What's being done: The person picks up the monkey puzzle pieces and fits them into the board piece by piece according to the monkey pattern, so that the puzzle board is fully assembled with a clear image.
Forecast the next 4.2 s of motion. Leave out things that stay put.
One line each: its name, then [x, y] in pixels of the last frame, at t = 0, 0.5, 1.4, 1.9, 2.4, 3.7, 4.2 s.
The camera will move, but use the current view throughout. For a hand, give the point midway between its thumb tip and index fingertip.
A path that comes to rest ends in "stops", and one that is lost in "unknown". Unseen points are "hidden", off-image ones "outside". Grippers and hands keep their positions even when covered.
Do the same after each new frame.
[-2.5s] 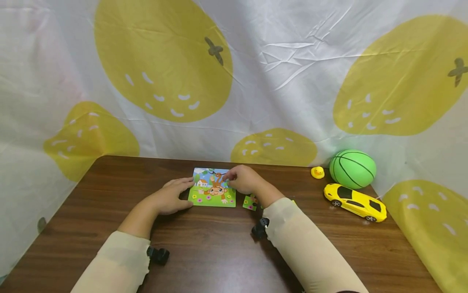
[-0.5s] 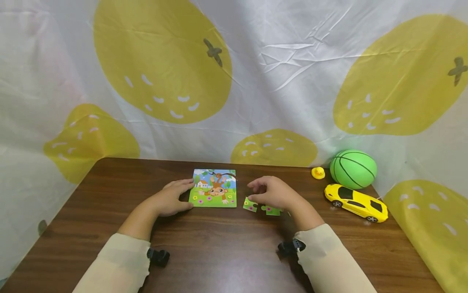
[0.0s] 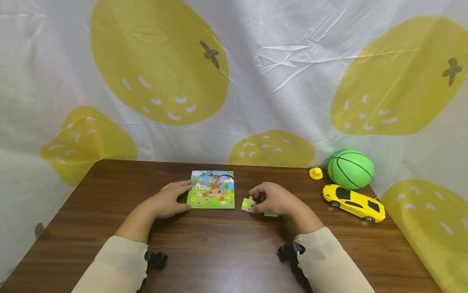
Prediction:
green corner puzzle piece with yellow flower: [248, 204] [248, 204] [235, 202] [206, 199] [197, 198] stops
right hand: [252, 199] [251, 202] [240, 199] [215, 196] [205, 195] stops

